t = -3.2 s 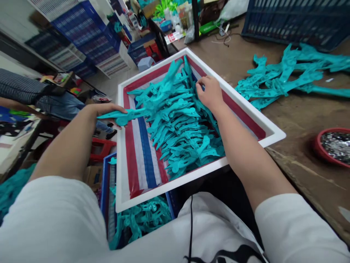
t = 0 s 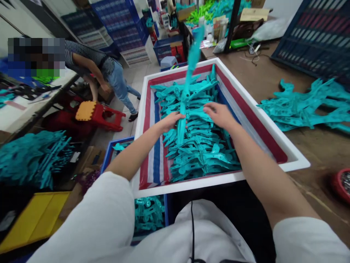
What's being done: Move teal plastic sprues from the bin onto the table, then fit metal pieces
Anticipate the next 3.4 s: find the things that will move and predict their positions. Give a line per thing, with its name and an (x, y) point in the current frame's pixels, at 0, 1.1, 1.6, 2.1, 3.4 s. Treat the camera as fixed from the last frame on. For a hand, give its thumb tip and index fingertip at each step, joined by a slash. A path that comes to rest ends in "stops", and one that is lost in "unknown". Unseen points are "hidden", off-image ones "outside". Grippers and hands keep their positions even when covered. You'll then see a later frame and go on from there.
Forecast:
teal plastic sprue: hidden (181, 109) (209, 130) hidden hidden
left hand: (186, 116)/(186, 116) (186, 122)/(193, 109) (179, 142)/(193, 136) (191, 165)/(195, 160) (182, 101)/(179, 100)

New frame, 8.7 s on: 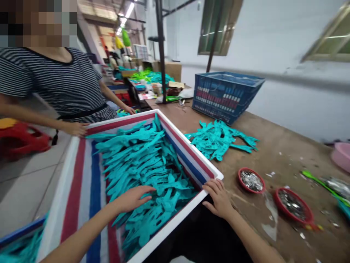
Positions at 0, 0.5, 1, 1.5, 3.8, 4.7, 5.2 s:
teal plastic sprue: hidden hidden hidden hidden (155, 135) (119, 144) (128, 142)
left hand: (153, 197)/(158, 190) (145, 199)/(152, 190) (145, 200)/(151, 188) (144, 201)/(149, 188) (145, 151)/(142, 151) (141, 172)/(145, 155) (146, 171)/(150, 158)
right hand: (205, 203)/(203, 189) (203, 200)/(203, 187) (204, 198)/(205, 186) (206, 197)/(204, 186) (158, 166)/(159, 160) (142, 177)/(143, 157) (147, 171)/(151, 161)

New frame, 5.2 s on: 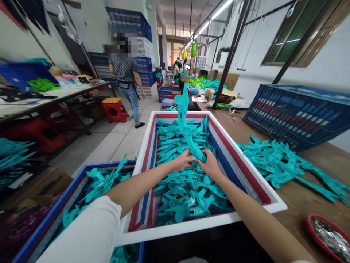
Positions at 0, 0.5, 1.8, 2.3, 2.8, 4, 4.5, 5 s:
teal plastic sprue: (186, 130) (170, 129) hidden hidden hidden hidden hidden hidden
teal plastic sprue: hidden hidden (206, 177) (199, 165) (191, 152) (289, 130) hidden hidden
teal plastic sprue: hidden hidden hidden hidden hidden (206, 158) (200, 147) (194, 135)
left hand: (198, 158)/(198, 150) (196, 150)/(192, 152) (179, 190)/(185, 182) (178, 159)/(174, 156) (185, 156)/(178, 157) (178, 174)/(184, 167) (178, 164)/(175, 162) (188, 155)/(182, 149)
right hand: (194, 160)/(197, 153) (188, 165)/(193, 156) (254, 153)/(257, 151) (234, 143)/(235, 142) (212, 149)/(211, 145) (271, 145)/(280, 135) (240, 145)/(243, 139) (207, 149)/(208, 141)

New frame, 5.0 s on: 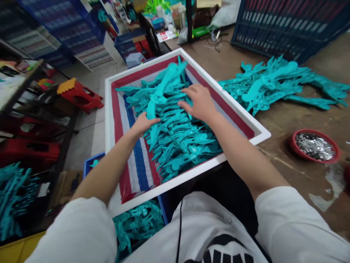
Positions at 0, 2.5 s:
left hand: (163, 117)/(156, 113) (165, 112)/(161, 108)
right hand: (177, 103)/(178, 92) (165, 126)/(163, 102)

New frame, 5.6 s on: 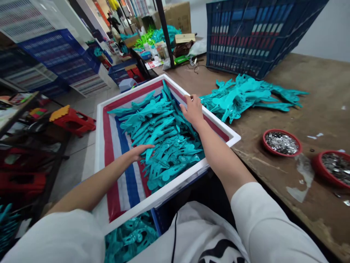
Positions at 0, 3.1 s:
left hand: (158, 146)/(153, 147) (159, 142)/(155, 131)
right hand: (180, 104)/(183, 97) (153, 133)/(153, 132)

